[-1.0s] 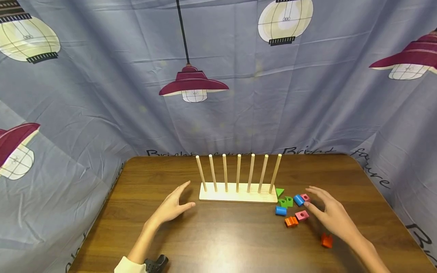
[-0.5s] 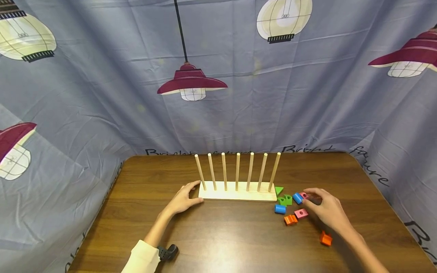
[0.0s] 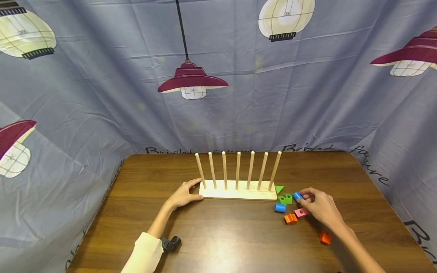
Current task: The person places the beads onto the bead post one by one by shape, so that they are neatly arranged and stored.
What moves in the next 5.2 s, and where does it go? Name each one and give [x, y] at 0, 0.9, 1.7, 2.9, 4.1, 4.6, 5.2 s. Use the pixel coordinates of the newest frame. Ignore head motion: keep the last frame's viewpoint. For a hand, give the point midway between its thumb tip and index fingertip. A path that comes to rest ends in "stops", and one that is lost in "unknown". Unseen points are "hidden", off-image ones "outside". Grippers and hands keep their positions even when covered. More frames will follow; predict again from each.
blue cylinder bead: [298, 197] [296, 199] [296, 191] [207, 163] [196, 156] [200, 173] [204, 185]
right hand: [304, 197] [301, 201] [300, 191] [209, 165] [199, 157] [203, 173] [207, 186]

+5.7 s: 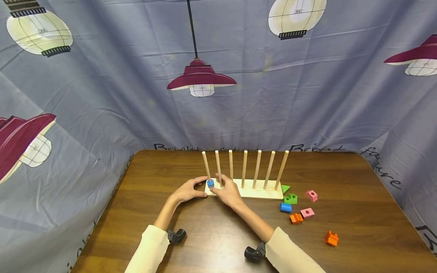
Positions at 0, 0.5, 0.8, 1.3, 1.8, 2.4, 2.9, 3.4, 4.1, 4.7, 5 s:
blue cylinder bead: [286, 208] [286, 208] [286, 208] [285, 207] [281, 207] [245, 182] [213, 152] [203, 147] [204, 153] [207, 170] [210, 179]
right hand: [217, 182] [252, 192] [278, 196] [288, 208] [283, 209] [247, 184] [215, 155] [205, 149] [206, 154] [210, 170] [213, 180]

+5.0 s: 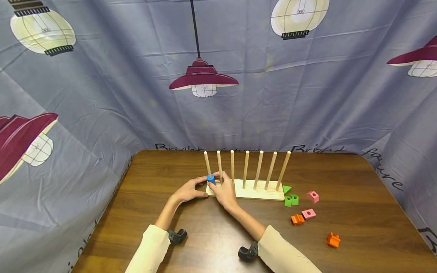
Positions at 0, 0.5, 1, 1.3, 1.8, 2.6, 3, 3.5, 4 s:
pink block bead: hidden hidden hidden [305, 214] [309, 213] [308, 199] [287, 182] [257, 163] [229, 151]
right hand: [214, 180] [220, 182] [256, 188] [296, 195] [309, 215] [309, 200] [289, 184] [258, 164] [230, 152]

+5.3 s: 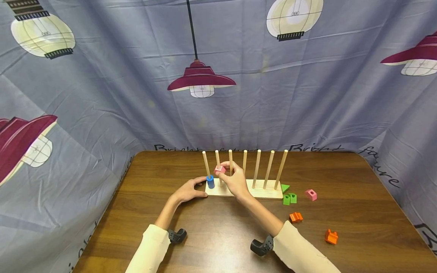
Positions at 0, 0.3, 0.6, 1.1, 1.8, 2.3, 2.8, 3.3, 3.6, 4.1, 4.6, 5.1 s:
pink block bead: [220, 171] [221, 181] [222, 184] stops
pink block bead: [311, 195] [311, 195] [311, 195] [311, 195] [311, 195] [311, 193] [312, 192] [311, 193] [310, 192] [293, 172] [245, 158] [220, 149]
right hand: [222, 170] [224, 181] [224, 184] [225, 185] [250, 187] [304, 188] [318, 193] [317, 195] [316, 192] [299, 173] [252, 159] [225, 149]

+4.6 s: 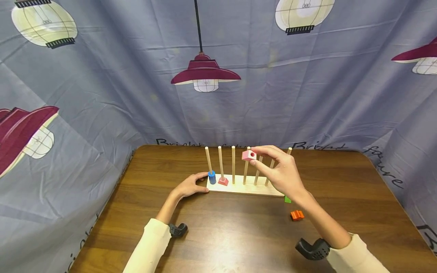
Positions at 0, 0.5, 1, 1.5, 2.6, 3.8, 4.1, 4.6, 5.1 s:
pink block bead: [249, 155] [224, 145] [219, 146] [220, 152] [224, 177] stops
orange star bead: [297, 215] [297, 215] [297, 215] [297, 215] [297, 215] [297, 215] [297, 216] [297, 215] [291, 196]
right hand: [256, 156] [229, 145] [223, 147] [223, 153] [227, 179] [301, 200] [302, 210] [298, 217] [292, 199]

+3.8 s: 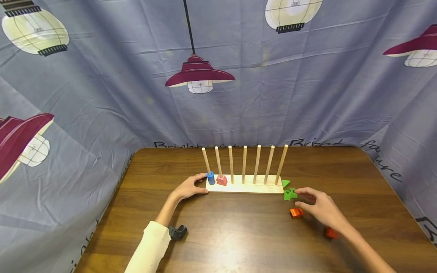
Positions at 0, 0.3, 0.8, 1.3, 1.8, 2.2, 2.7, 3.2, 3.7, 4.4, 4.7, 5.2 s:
orange star bead: [296, 212] [295, 213] [295, 212] [288, 194] [270, 173] [252, 157] [237, 141] [230, 143] [229, 142] [228, 142] [228, 142] [230, 146]
right hand: [299, 198] [301, 207] [296, 214] [290, 197] [272, 175] [255, 158] [239, 143] [233, 144] [231, 144] [229, 144] [230, 144] [231, 149]

